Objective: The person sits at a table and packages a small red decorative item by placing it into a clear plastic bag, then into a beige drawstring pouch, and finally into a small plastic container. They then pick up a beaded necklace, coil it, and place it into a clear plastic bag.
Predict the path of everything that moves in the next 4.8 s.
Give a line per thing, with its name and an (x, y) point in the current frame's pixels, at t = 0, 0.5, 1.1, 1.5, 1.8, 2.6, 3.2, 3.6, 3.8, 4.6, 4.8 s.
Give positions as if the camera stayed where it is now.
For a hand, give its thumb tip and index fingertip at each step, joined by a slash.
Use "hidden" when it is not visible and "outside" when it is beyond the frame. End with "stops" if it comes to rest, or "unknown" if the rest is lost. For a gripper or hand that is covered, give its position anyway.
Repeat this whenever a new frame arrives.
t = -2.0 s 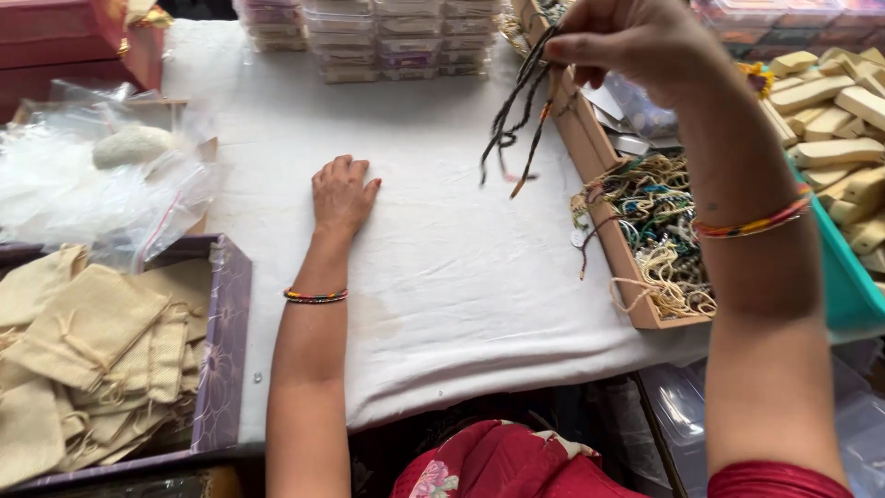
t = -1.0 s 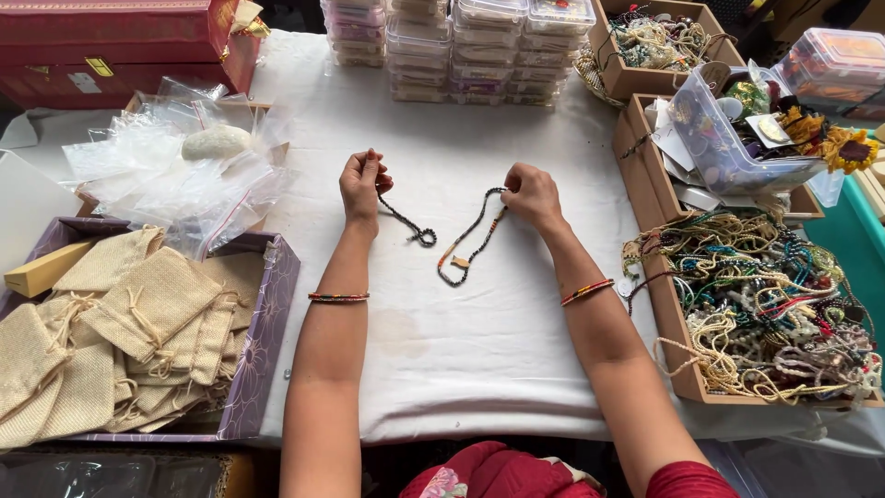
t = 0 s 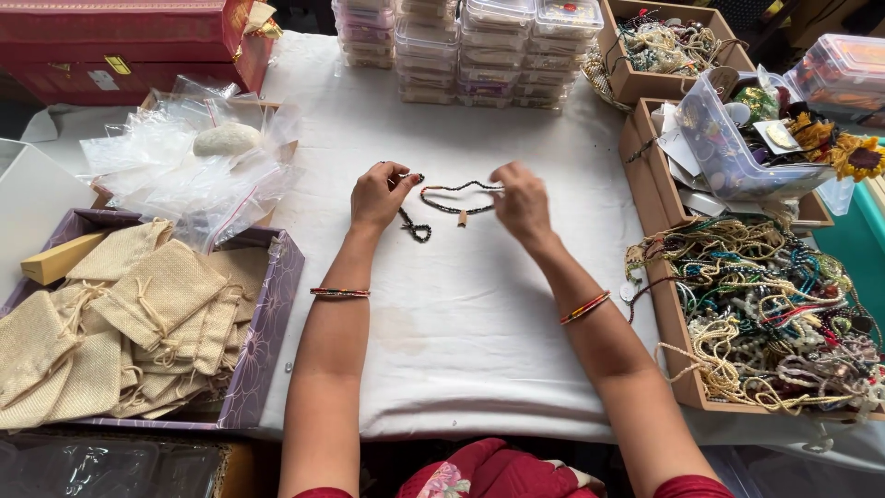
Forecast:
dark beaded necklace: (454, 203) (464, 204) (471, 195) (466, 201) (476, 199) (470, 198) (473, 202) (470, 199) (483, 200) (460, 183) (453, 188)
left hand: (417, 178)/(408, 175) (434, 193)/(439, 203) (437, 193)/(419, 195) (433, 208)/(424, 203) (434, 209)/(424, 203) (420, 187)/(405, 186) (438, 216)/(437, 195) (434, 213)/(441, 194) (437, 215)/(441, 200) (441, 177)/(450, 179) (421, 161)/(442, 173)
right hand: (486, 195)/(488, 185) (431, 261)/(427, 252) (556, 210)/(566, 204) (499, 209)/(492, 200) (530, 211)/(526, 204) (516, 196)/(525, 201) (507, 220)/(503, 209) (472, 220)/(466, 194) (463, 217)/(456, 199) (477, 181)/(477, 180) (457, 192)/(453, 194)

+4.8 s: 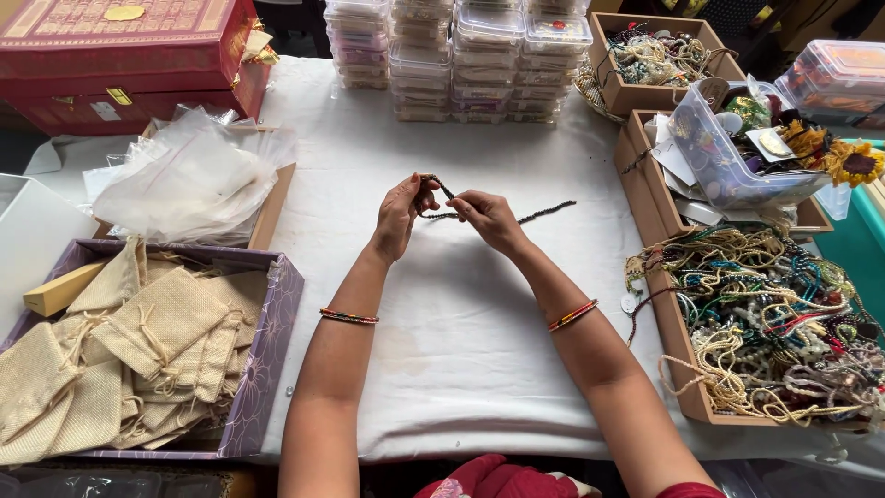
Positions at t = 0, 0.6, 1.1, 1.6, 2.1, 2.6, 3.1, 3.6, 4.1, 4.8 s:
dark beaded necklace: (448, 201) (462, 215) (454, 217) (459, 216) (452, 204) (449, 214) (459, 210) (432, 195) (449, 200) (445, 205)
left hand: (416, 176)/(437, 187) (451, 200)/(443, 214) (436, 192)/(455, 206) (445, 195)/(457, 220) (435, 187)/(449, 202) (446, 197)/(438, 200) (446, 188)/(455, 217) (437, 183)/(438, 187) (430, 181)/(447, 193) (438, 197)/(446, 212)
right hand: (453, 204)/(449, 207) (460, 218)/(458, 180) (449, 211)/(442, 205) (463, 200)/(456, 192) (459, 199)/(460, 207) (439, 224)/(442, 218) (467, 193)/(468, 184) (432, 227)/(446, 228) (463, 189)/(463, 186) (448, 208)/(448, 203)

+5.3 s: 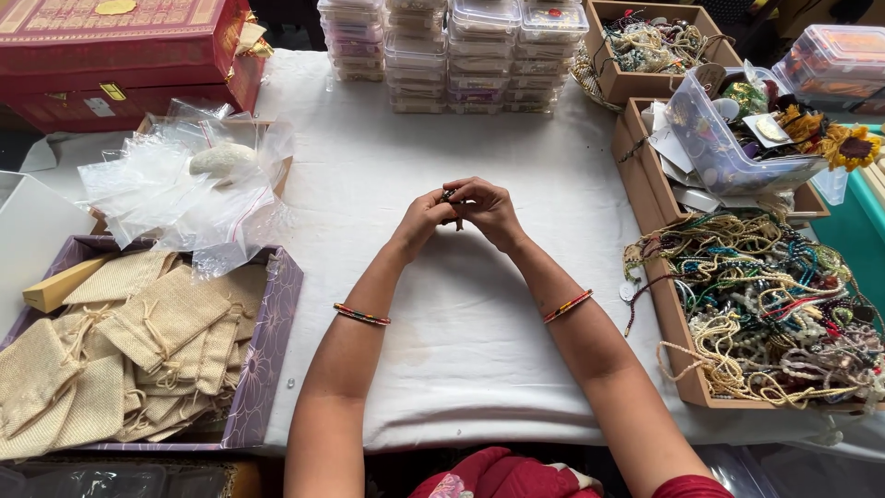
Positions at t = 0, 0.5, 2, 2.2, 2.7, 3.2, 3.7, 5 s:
dark beaded necklace: (451, 203) (449, 204) (503, 191) (517, 173) (499, 182) (466, 211) (472, 205) (498, 182)
clear plastic bag: hidden hidden (473, 193) (434, 217) (405, 187) (409, 185) (402, 194) (422, 229)
left hand: (452, 211)/(462, 207) (452, 208)/(447, 185) (438, 205)/(438, 212) (401, 199)/(404, 206) (451, 227)/(443, 211) (433, 202)/(436, 198) (435, 216)/(440, 212) (382, 196)/(398, 187)
right hand: (450, 208)/(449, 201) (453, 199)/(452, 194) (498, 172)/(482, 169) (536, 158)/(525, 152) (516, 165)/(505, 160) (470, 187)/(456, 188) (478, 185)/(467, 184) (514, 166)/(504, 160)

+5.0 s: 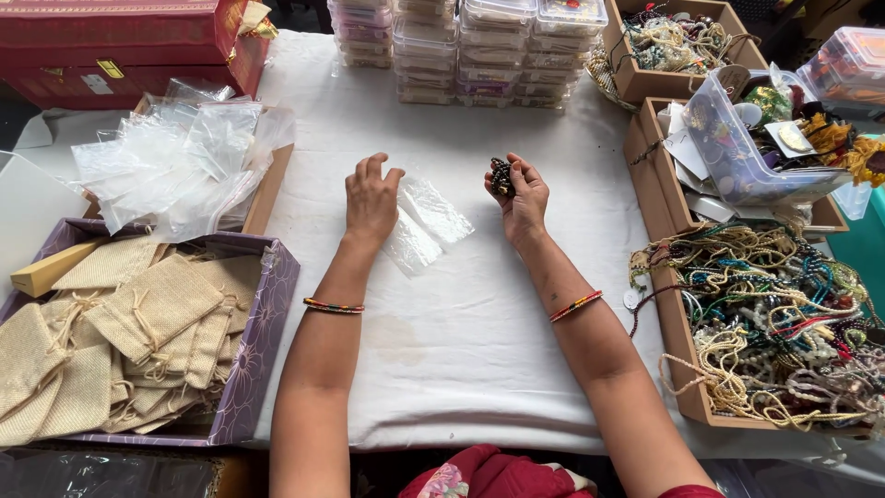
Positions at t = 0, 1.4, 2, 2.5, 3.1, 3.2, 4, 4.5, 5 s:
dark beaded necklace: (501, 177) (484, 185) (474, 199) (489, 183) (482, 201) (480, 200) (463, 188) (463, 179) (453, 175)
clear plastic bag: (422, 221) (428, 151) (419, 174) (424, 177) (426, 173) (425, 167) (422, 164) (419, 158) (431, 165)
left hand: (383, 186)/(399, 177) (454, 179)/(447, 183) (451, 185)/(449, 193) (465, 204)/(468, 182) (462, 197)/(467, 176) (458, 196)/(468, 172) (457, 201)/(466, 166) (452, 190)/(462, 163) (439, 182)/(445, 161)
right hand: (518, 162)/(508, 154) (496, 168)/(488, 160) (480, 182)/(471, 175) (503, 169)/(497, 154) (492, 180)/(487, 181) (490, 181)/(482, 178) (465, 186)/(471, 179) (463, 201)/(460, 191) (446, 211)/(449, 189)

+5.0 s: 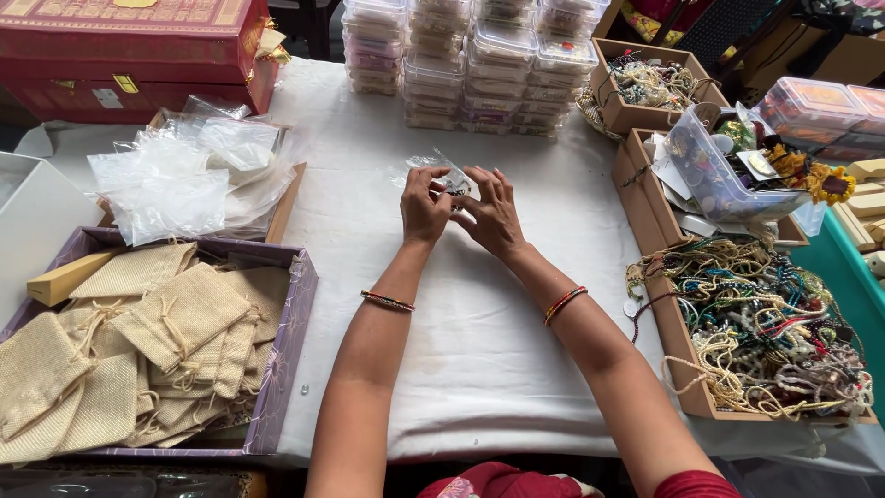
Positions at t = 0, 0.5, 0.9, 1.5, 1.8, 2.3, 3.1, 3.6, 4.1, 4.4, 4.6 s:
dark beaded necklace: (455, 187) (478, 152) (486, 171) (469, 182) (479, 208) (465, 206) (464, 228) (469, 229) (472, 222) (470, 206) (472, 191)
clear plastic bag: (434, 177) (467, 136) (486, 144) (471, 146) (487, 170) (489, 177) (486, 202) (491, 226) (494, 219) (494, 199) (498, 183)
left hand: (442, 192)/(449, 173) (424, 167)/(401, 154) (442, 177)/(434, 158) (454, 183)/(462, 179) (465, 194)/(471, 182) (466, 191)/(465, 185) (471, 218)/(474, 200) (476, 214)/(482, 207) (472, 211)/(479, 203) (459, 198)/(470, 191) (457, 201)/(470, 173)
right hand: (448, 220)/(450, 200) (491, 128)/(491, 129) (506, 111)/(511, 118) (492, 139)/(498, 142) (510, 150)/(512, 150) (518, 186)/(540, 148) (515, 207)/(513, 204) (512, 214)/(513, 210) (521, 207)/(523, 208) (541, 204)/(530, 192) (536, 204)/(533, 181)

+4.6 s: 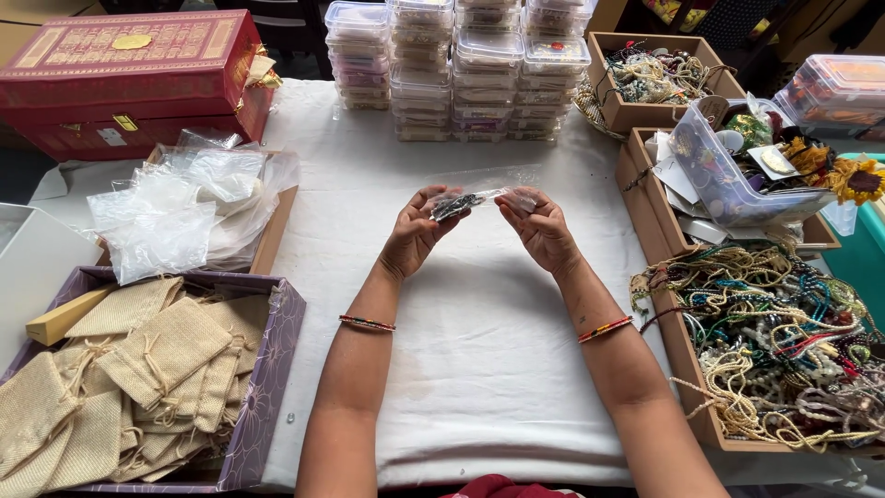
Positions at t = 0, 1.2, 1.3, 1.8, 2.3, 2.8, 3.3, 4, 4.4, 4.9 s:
dark beaded necklace: (452, 206) (487, 264) (487, 258) (486, 259) (469, 246) (475, 226) (472, 235) (452, 217) (463, 230) (468, 243)
clear plastic bag: (478, 196) (488, 246) (488, 244) (486, 248) (469, 239) (475, 226) (472, 235) (452, 218) (463, 230) (468, 246)
left hand: (435, 218)/(447, 189) (489, 255)/(486, 250) (489, 252)/(488, 245) (486, 242)/(485, 229) (463, 225)/(463, 203) (462, 218)/(464, 213) (468, 210)/(464, 228) (432, 195)/(439, 211) (451, 203)/(452, 219) (467, 212)/(462, 228)
right hand: (521, 215)/(516, 192) (492, 221)/(489, 220) (495, 220)/(487, 216) (485, 231)/(478, 223) (478, 251)/(464, 230) (489, 220)/(478, 213) (489, 216)/(474, 232) (469, 242)/(470, 234) (481, 226)/(482, 216) (481, 221)/(469, 219)

